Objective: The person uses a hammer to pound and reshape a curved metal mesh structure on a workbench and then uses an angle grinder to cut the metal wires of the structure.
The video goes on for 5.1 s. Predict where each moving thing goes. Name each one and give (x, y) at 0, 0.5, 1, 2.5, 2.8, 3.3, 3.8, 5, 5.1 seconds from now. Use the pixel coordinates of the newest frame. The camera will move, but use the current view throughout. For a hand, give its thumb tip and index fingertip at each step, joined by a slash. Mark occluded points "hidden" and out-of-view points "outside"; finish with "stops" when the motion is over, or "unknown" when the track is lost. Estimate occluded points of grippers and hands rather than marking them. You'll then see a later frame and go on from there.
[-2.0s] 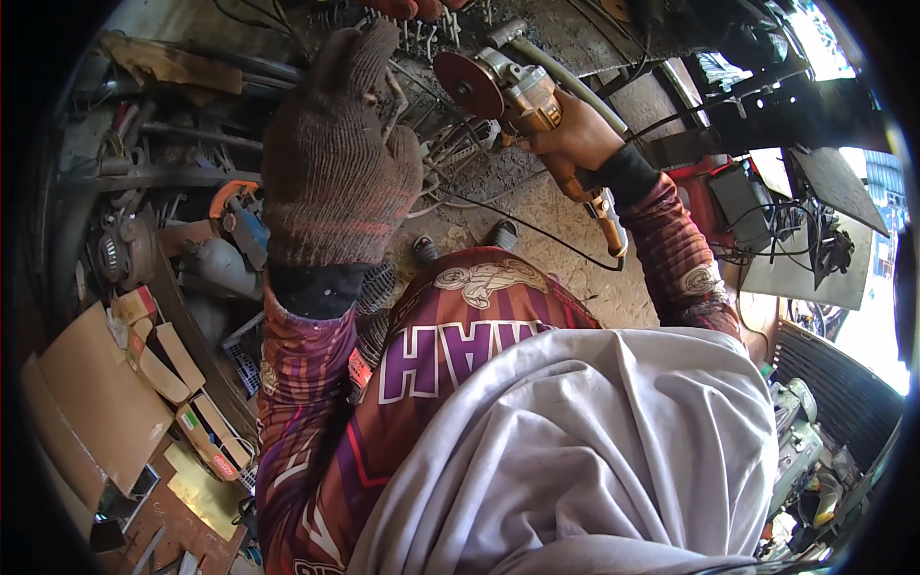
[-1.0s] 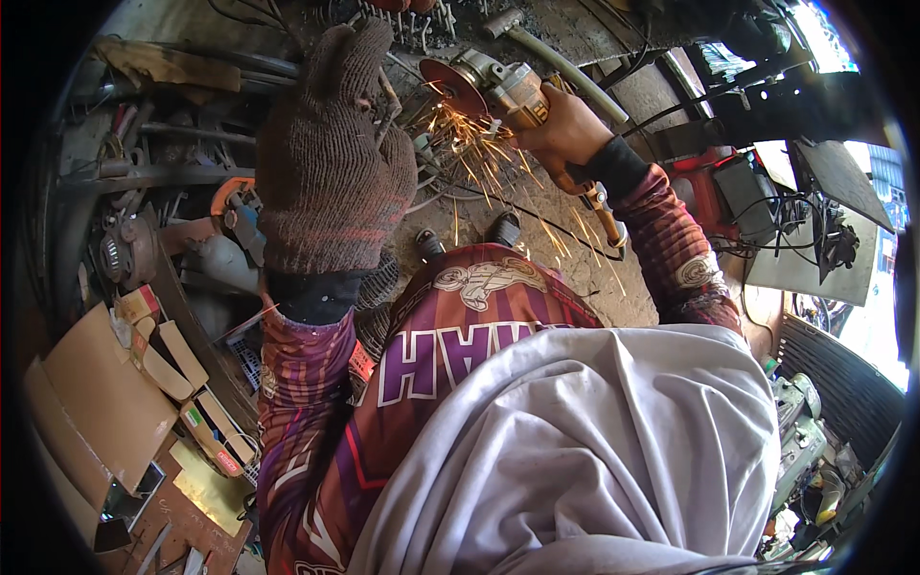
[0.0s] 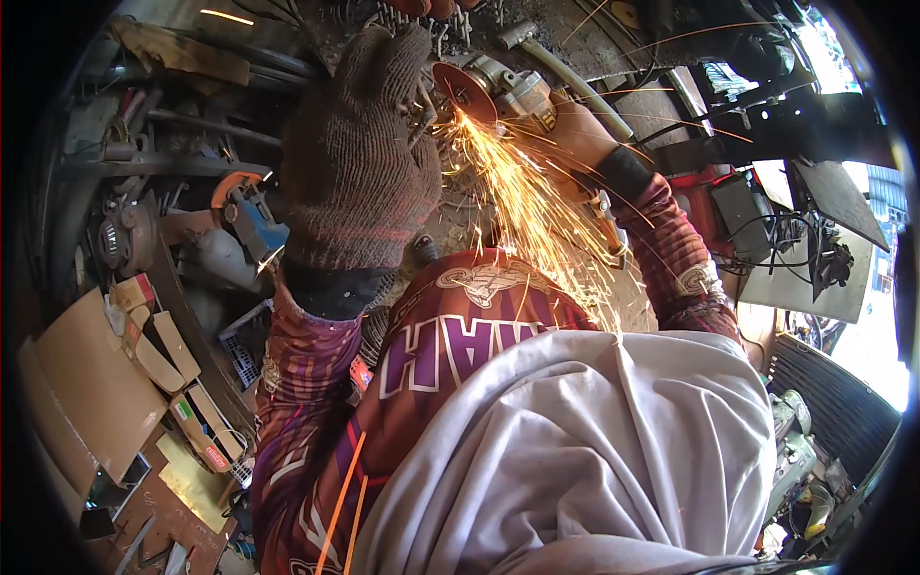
left hand: (407, 122)/(416, 38) (398, 120)/(419, 37) (416, 113)/(441, 30) (403, 118)/(424, 38) (404, 120)/(425, 35) (405, 115)/(421, 38) (406, 119)/(427, 29) (417, 114)/(427, 39) (414, 113)/(429, 37)

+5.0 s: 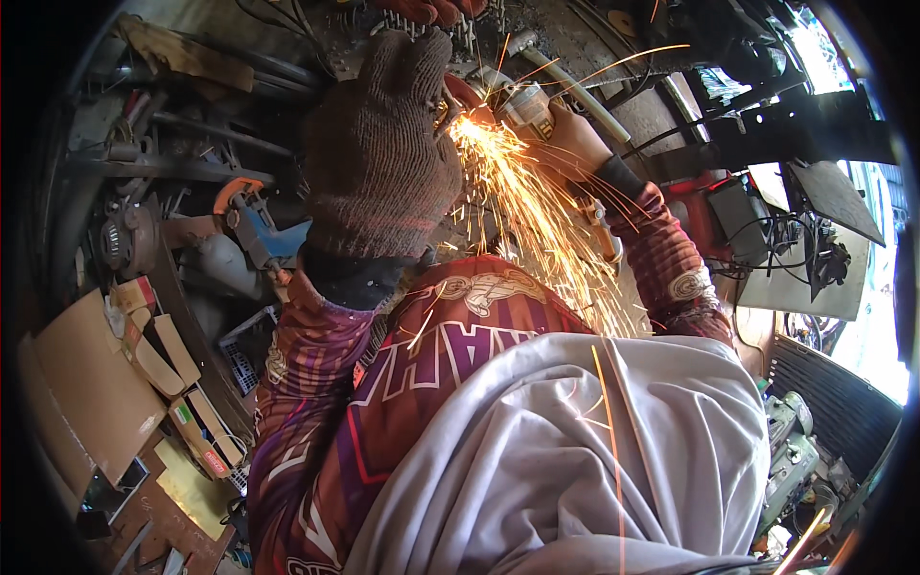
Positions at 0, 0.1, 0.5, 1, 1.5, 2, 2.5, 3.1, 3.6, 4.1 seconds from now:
orange angle grinder with red disc: (540, 131) (545, 131) (554, 135) (564, 156) (582, 167) (603, 178) (611, 180) (611, 176) (614, 178) (618, 183)
curved metal wire mesh basket: (446, 118) (448, 117) (459, 122) (452, 132) (415, 135) (407, 116) (401, 114) (398, 114) (408, 116) (416, 114)
left hand: (434, 116)/(447, 43) (431, 115)/(449, 42) (420, 121)/(451, 39) (391, 131)/(422, 54) (336, 174)/(323, 103) (331, 138)/(301, 79) (347, 101)/(325, 43) (332, 88)/(308, 62) (338, 113)/(313, 86) (333, 112)/(312, 87)
right hand: (520, 143)/(537, 112) (519, 142)/(540, 113) (532, 150)/(541, 119) (548, 165)/(547, 131) (567, 175)/(565, 147) (592, 183)/(590, 159) (601, 189)/(598, 169) (603, 183)/(601, 168) (607, 187)/(605, 173) (611, 189)/(609, 173)

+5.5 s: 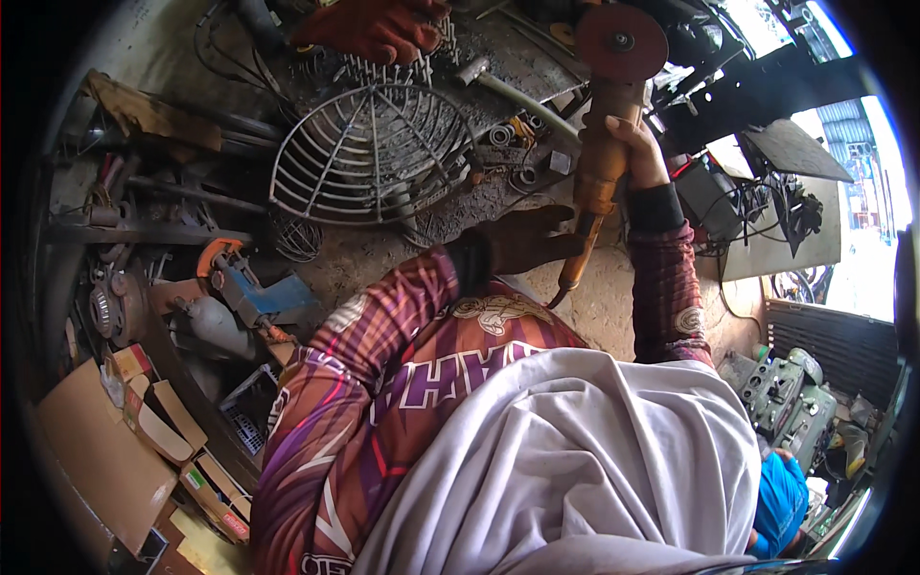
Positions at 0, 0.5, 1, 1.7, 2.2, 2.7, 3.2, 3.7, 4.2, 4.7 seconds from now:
orange angle grinder with red disc: (609, 132) (618, 103) (579, 77) (534, 58) (563, 70) stops
curved metal wire mesh basket: (374, 155) (374, 155) (374, 155) (338, 171) (368, 162) (343, 188) (368, 185) (371, 182) (373, 197) (350, 198)
left hand: (572, 252)/(572, 227) (639, 178)/(631, 171) (637, 145)/(619, 142) (290, 226)/(271, 230) (304, 186)/(294, 178) (317, 140)/(294, 101) (384, 107)/(386, 67) (409, 93)/(416, 53) (416, 83)/(394, 59) (393, 119)/(388, 66)
right hand: (609, 119)/(598, 107) (619, 79)/(590, 81) (556, 75)/(559, 71) (520, 69)/(529, 65) (559, 69)/(591, 52) (565, 187)/(577, 171) (537, 247)/(541, 238) (531, 264)/(536, 257) (527, 267)/(532, 259) (526, 255)/(531, 248)

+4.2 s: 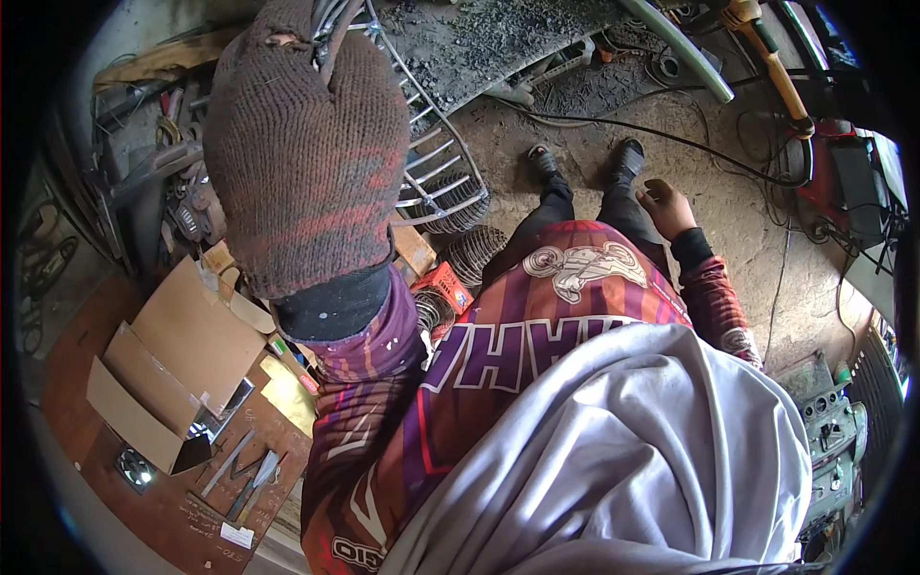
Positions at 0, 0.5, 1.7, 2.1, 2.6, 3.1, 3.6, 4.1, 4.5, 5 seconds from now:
orange angle grinder with red disc: (740, 11) (740, 11) (740, 11) (740, 11) (740, 11) (740, 11) (740, 11) (708, 12) (688, 8) outside
curved metal wire mesh basket: (417, 129) (391, 127) (407, 91) (404, 110) (523, 87) (609, 151) stops
metal-handled hammer: (670, 34) (670, 34) (585, 36) (537, 126) (534, 122) (643, 166) (676, 180) (675, 250) (609, 298) (647, 292)
left hand: (364, 39)/(314, 12) (338, 115)/(304, 33) (330, 185)/(303, 181) (245, 227)/(280, 167) (512, 166)/(482, 115) (492, 222)/(477, 200) (650, 150)/(680, 142) (657, 36)/(669, 31) (678, 20)/(670, 38) (608, 223)/(608, 206)
right hand: (638, 194)/(649, 183) (640, 182)/(649, 171) (616, 86)/(625, 70) (576, 157)/(580, 119) (567, 159)/(561, 125) (653, 193)/(659, 167) (671, 207)/(672, 201) (668, 268)/(667, 262) (618, 307)/(623, 293) (627, 300)/(626, 305)

